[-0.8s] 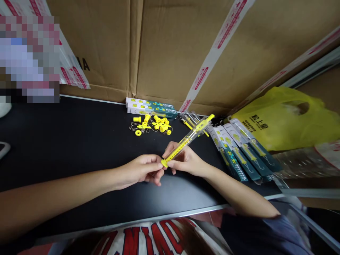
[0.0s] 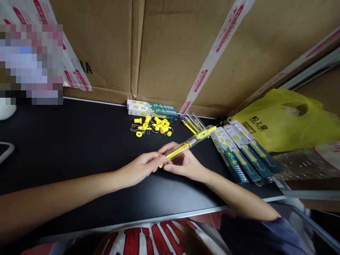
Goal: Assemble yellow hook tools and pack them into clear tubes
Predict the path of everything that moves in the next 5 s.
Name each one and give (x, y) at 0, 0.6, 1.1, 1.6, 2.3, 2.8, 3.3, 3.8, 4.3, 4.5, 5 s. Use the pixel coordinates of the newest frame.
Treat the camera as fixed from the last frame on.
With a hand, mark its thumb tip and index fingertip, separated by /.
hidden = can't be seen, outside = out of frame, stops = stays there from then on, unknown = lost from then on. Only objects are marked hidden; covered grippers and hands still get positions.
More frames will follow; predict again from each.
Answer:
clear tube spring scale with yellow insert: (187, 146) (160, 127) (153, 127) (154, 130) (154, 134) (154, 134) (150, 122) (152, 128) stops
left hand: (166, 156)/(163, 169) (144, 122)/(135, 136) (132, 117)/(123, 127) (134, 120)/(125, 130) (136, 124)/(129, 134) (137, 125)/(130, 134) (129, 118)/(121, 128) (132, 122)/(124, 131) stops
right hand: (164, 168)/(161, 154) (168, 137)/(165, 134) (176, 134)/(177, 134) (180, 135)/(183, 133) (178, 138)/(180, 137) (180, 138)/(182, 138) (177, 132)/(177, 130) (166, 137)/(161, 134) (173, 131)/(173, 130) (187, 126)/(188, 128) (186, 129)/(190, 133)

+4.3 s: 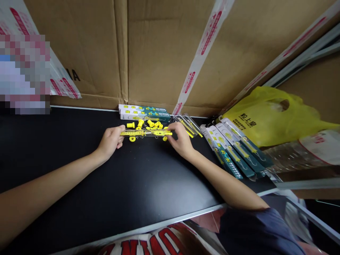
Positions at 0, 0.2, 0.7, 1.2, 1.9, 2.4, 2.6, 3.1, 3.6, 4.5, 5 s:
clear tube spring scale with yellow insert: (144, 133) (145, 131) (145, 132) (146, 134) (147, 135) (149, 139) stops
yellow cylindrical plastic cap: (171, 127) (176, 131) (175, 130) (172, 134) (171, 136) (174, 141) (173, 137) (171, 136) (172, 137) stops
right hand: (167, 133)/(166, 133) (179, 128)/(181, 130) (178, 131)/(182, 134) (174, 134)/(179, 137) (174, 135)/(179, 134) (176, 131)/(173, 137) (176, 132)/(174, 134) (174, 134)/(176, 139) (174, 135)/(174, 140) (175, 135)/(174, 144) (174, 135)/(175, 146)

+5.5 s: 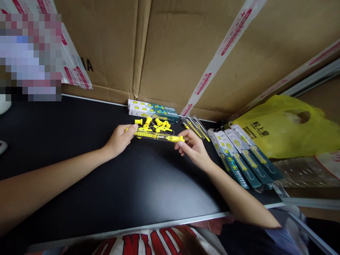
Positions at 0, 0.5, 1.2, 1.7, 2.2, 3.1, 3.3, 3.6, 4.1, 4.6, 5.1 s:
yellow cylindrical plastic cap: (179, 140) (179, 135) (177, 131) (178, 133) (177, 132) (178, 134) (180, 134) (179, 135) (179, 134) (179, 135) (179, 137)
small round yellow nut: (172, 139) (172, 139) (172, 139) (173, 140) (181, 136) (188, 133) (189, 132) (188, 134) (188, 135) (188, 136) (188, 137)
left hand: (138, 126)/(129, 137) (135, 124)/(127, 133) (133, 122)/(125, 133) (134, 122)/(126, 133) (135, 123)/(125, 133) (139, 127)/(135, 139) (141, 128)/(139, 142) (140, 127)/(138, 140) stops
right hand: (177, 142)/(179, 142) (183, 138)/(185, 135) (175, 141)/(175, 138) (174, 142)/(174, 141) (178, 138)/(180, 136) (185, 136)/(187, 132) (186, 135)/(188, 131) (185, 137)/(187, 133) (185, 137)/(186, 133) (186, 134)/(186, 137) (189, 132)/(186, 143)

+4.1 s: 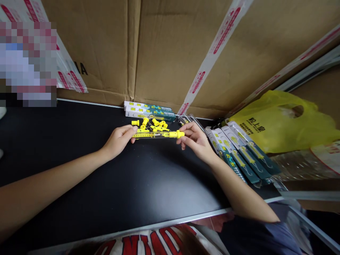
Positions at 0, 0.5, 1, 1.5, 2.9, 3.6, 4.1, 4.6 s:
clear tube spring scale with yellow insert: (152, 135) (153, 135) (153, 136) (153, 136) (153, 138) (158, 132) stops
yellow cylindrical plastic cap: (175, 134) (175, 135) (176, 137) (175, 137) (174, 139) (180, 131) stops
small round yellow nut: (182, 134) (182, 135) (183, 137) (182, 137) (180, 139) (188, 131) stops
left hand: (136, 128)/(133, 141) (136, 128)/(132, 142) (136, 128)/(133, 141) (136, 128)/(132, 142) (137, 129)/(133, 144) (141, 127)/(141, 138) (145, 136)/(141, 140) (144, 134)/(142, 138)
right hand: (181, 137)/(182, 132) (182, 134)/(182, 137) (185, 131)/(183, 142) (181, 137)/(179, 130) (177, 140)/(178, 135) (183, 135)/(182, 130) (186, 130)/(186, 133) (185, 132)/(187, 134)

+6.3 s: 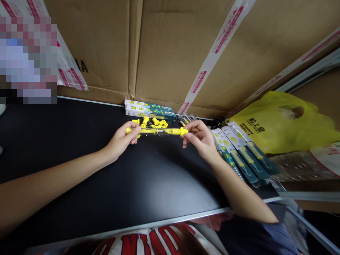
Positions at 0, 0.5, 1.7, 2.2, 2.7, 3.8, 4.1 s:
right hand: (186, 133)/(188, 130) (186, 132)/(187, 135) (185, 133)/(185, 128) (186, 132)/(183, 129) (185, 134)/(184, 128) (180, 141)/(180, 132) (179, 142)/(183, 133)

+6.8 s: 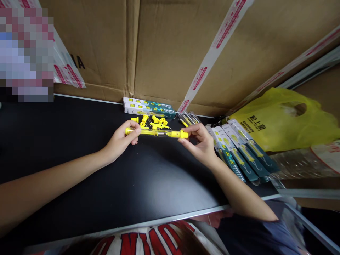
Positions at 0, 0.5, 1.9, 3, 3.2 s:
clear tube spring scale with yellow insert: (155, 132) (154, 133) (161, 127) (155, 132) (154, 133)
yellow cylindrical plastic cap: (177, 135) (177, 136) (182, 127) (177, 135) (176, 137)
small round yellow nut: (186, 135) (184, 136) (190, 128) (186, 136) (184, 139)
left hand: (142, 129)/(139, 130) (141, 129)/(139, 130) (132, 121)/(143, 122) (137, 125)/(137, 134) (135, 125)/(137, 130)
right hand: (178, 141)/(183, 133) (178, 142)/(182, 134) (184, 131)/(188, 125) (178, 141)/(183, 133) (176, 143)/(182, 135)

